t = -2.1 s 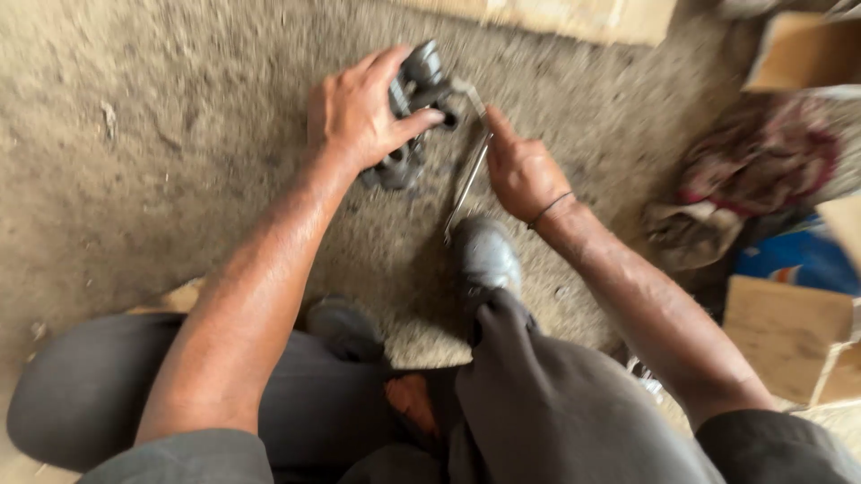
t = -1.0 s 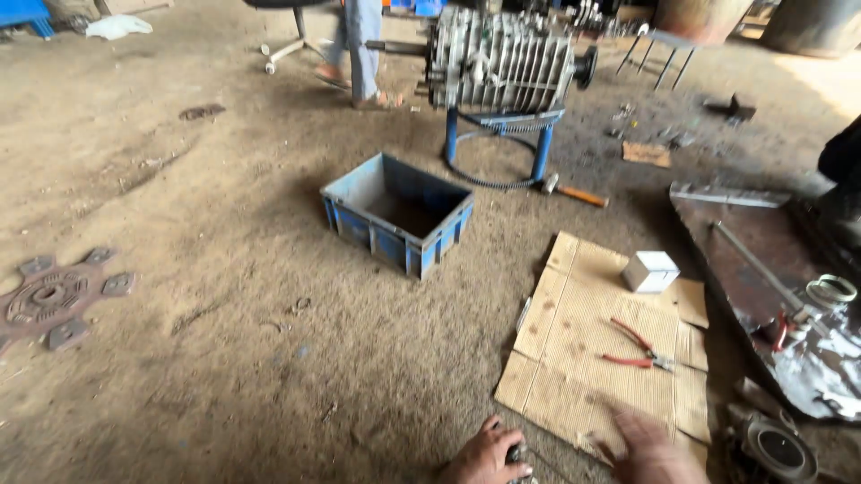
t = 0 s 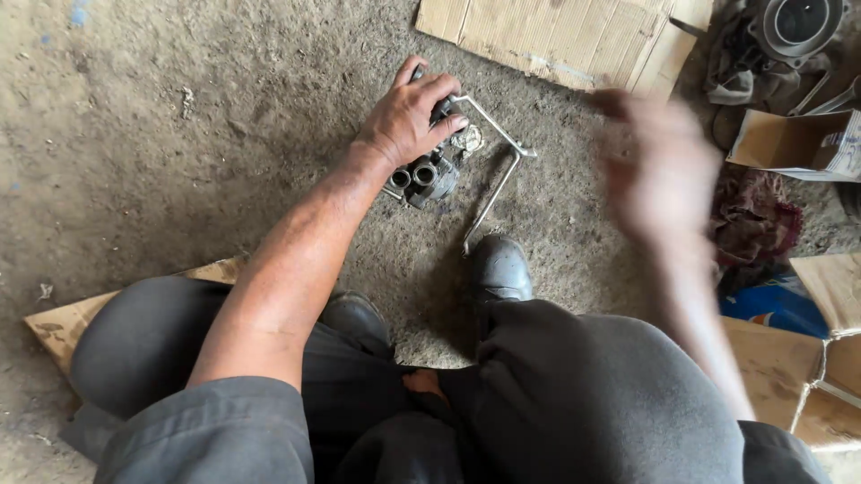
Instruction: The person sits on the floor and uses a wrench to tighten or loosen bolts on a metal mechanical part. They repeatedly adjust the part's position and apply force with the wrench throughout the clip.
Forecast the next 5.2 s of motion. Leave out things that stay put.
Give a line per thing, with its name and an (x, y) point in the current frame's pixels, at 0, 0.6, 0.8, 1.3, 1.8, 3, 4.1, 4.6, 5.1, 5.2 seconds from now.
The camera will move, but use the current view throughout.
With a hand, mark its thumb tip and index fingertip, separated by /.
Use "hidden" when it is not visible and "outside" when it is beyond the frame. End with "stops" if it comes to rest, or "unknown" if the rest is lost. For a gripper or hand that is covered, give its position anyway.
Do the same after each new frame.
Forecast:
dark metal housing with cylindrical port: (432, 155) (433, 165) (429, 165) (447, 189) (439, 148) (450, 165) (453, 139) (483, 152) stops
long offset ring wrench: (494, 125) (500, 143) (462, 133) (494, 126) (436, 73) hidden (518, 69) (521, 94) (572, 90) (576, 97)
left hand: (465, 126)/(457, 94) (467, 137)/(455, 99) (468, 131)/(452, 94) (466, 157)/(455, 120) (459, 124)/(442, 96) (479, 162)/(431, 93) (476, 133)/(412, 86) (513, 172)/(469, 93) stops
right hand: (581, 144)/(589, 89) (523, 134)/(499, 106) (510, 130)/(502, 96) (530, 121)/(561, 86) (427, 38)/(442, 44) (418, 88)/(406, 76) (527, 11)/(523, 25) outside/(550, 2) (637, 35)/(606, 42) (639, 42)/(611, 51)

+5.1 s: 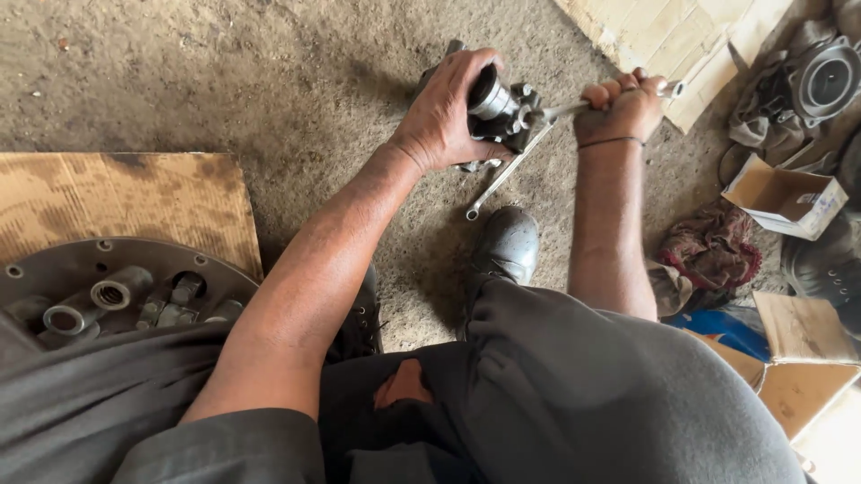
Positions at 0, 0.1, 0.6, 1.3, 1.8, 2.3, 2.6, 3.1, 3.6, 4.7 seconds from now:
long offset ring wrench: (608, 101) (607, 109) (600, 114) (556, 92) (599, 130) (584, 214) (595, 139) (586, 219) (601, 70) (605, 97)
left hand: (511, 158)/(503, 59) (512, 157)/(504, 58) (520, 148)/(498, 51) (532, 154)/(530, 61) (539, 135)/(523, 34) (544, 160)/(549, 70) (538, 161)/(550, 68) stops
right hand: (666, 79)/(639, 72) (664, 86)/(639, 82) (655, 110)/(634, 103) (559, 14)/(559, 33) (635, 116)/(613, 117) (604, 199)/(585, 199) (610, 124)/(600, 116) (603, 196)/(581, 190) (583, 60)/(578, 82) (621, 89)/(610, 90)

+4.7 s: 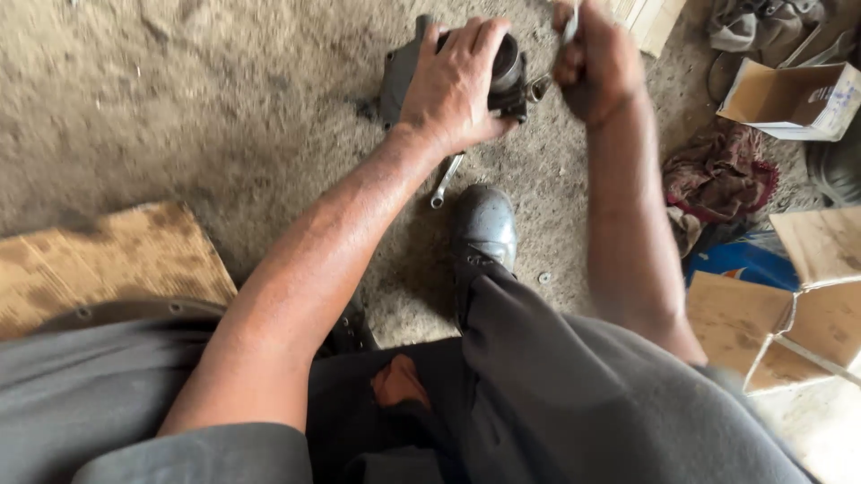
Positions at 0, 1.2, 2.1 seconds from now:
dark metal housing with cylindrical port: (460, 83) (454, 86) (470, 116)
long offset ring wrench: (568, 38) hidden (593, 178)
left hand: (510, 123)/(505, 26) (514, 120)/(499, 23) (524, 126)/(553, 69)

